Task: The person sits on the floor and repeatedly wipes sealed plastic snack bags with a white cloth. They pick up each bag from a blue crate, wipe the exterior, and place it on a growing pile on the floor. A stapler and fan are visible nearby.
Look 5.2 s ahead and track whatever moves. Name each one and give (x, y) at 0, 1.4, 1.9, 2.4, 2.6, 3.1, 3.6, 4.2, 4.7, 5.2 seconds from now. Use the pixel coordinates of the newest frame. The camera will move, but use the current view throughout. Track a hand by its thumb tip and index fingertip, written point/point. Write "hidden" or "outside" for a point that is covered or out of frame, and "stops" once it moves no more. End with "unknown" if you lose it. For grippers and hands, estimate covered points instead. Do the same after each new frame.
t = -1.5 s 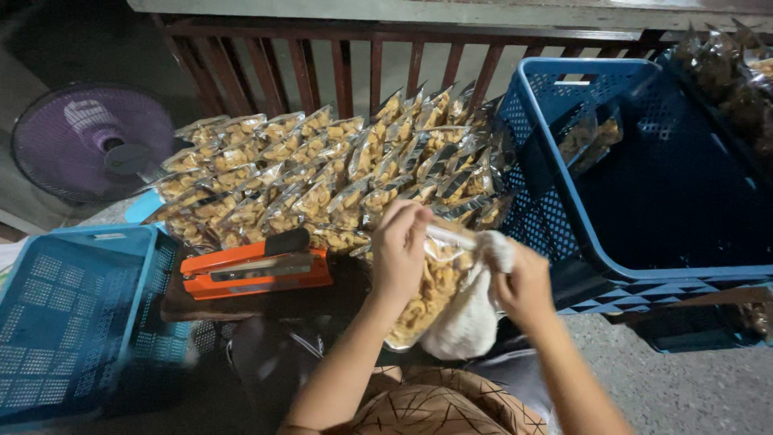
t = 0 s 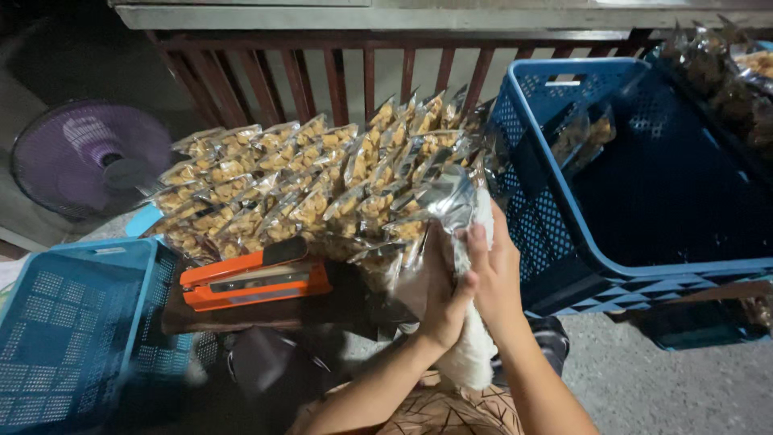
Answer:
white cloth: (473, 326) (469, 333) (457, 329) (432, 284) (476, 281) (444, 323) (403, 319) (403, 333) (393, 322) (452, 297)
clear snack bag: (447, 224) (454, 231) (438, 264) (410, 249) (405, 258) (407, 262) (404, 261) (401, 260) (395, 263) (393, 251)
clear snack bag: (380, 265) (380, 265) (380, 265) (337, 257) (316, 284) (303, 309) (327, 305) (324, 258) (325, 257) (338, 263)
left hand: (469, 266)/(430, 213) (463, 248)/(436, 220) (433, 282)/(427, 246) (397, 267)/(391, 245) (387, 268)/(381, 247) (346, 289)/(327, 272) (299, 308)/(286, 308) (350, 251)/(350, 238) (353, 250)/(353, 237) (402, 258)/(388, 225)
right hand: (471, 236)/(472, 206) (469, 258)/(475, 232) (450, 264)/(436, 259) (462, 249)/(446, 241) (521, 238)/(505, 235) (396, 288)/(411, 262) (389, 284)/(405, 257) (381, 282)/(396, 266) (385, 289)/(398, 268) (447, 280)/(447, 248)

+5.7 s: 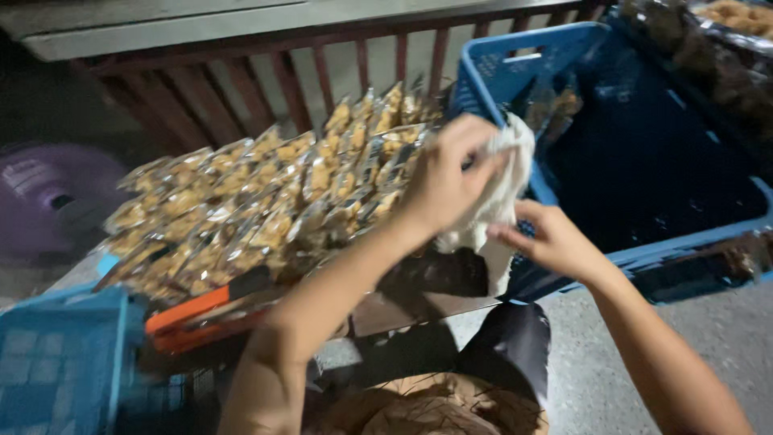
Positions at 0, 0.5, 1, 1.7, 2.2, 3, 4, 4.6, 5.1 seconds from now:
white cloth: (498, 193) (631, 132) (634, 105) (602, 84) (522, 277) (487, 337) (486, 367) (472, 349) (450, 343)
clear snack bag: (540, 109) (540, 109) (540, 109) (545, 86) (455, 275) (431, 363) (448, 372) (432, 339) (413, 338)
left hand: (500, 155)/(495, 135) (526, 72)/(536, 52) (484, 84)/(483, 71) (569, 41)/(584, 25) (461, 177)/(465, 179) (408, 287)/(410, 292) (422, 298)/(439, 291) (421, 285)/(434, 272) (410, 284)/(420, 275)
right hand: (501, 229)/(499, 212) (651, 61)/(642, 61) (624, 74)/(620, 60) (617, 71)/(623, 30) (520, 207)/(517, 188) (486, 308)/(475, 288) (471, 330)/(460, 301) (492, 301)/(492, 288) (446, 294)/(431, 273)

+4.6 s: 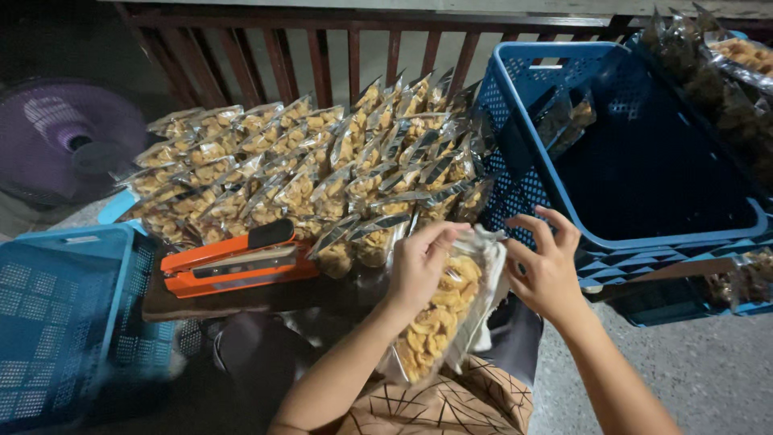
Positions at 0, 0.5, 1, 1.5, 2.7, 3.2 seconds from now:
white cloth: (486, 302) (469, 291) (497, 271) (525, 287) (480, 308) (465, 248)
clear snack bag: (440, 308) (423, 305) (439, 279) (477, 314) (466, 227) (431, 254)
left hand: (454, 232)/(465, 224) (440, 237)/(449, 230) (428, 202)/(436, 207) (494, 274)/(468, 237) (427, 186)/(424, 180) (441, 255)/(441, 227)
right hand: (509, 262)/(511, 249) (470, 249)/(461, 227) (489, 257)/(494, 241) (521, 272)/(488, 256) (488, 280)/(492, 263) (440, 260)/(460, 220)

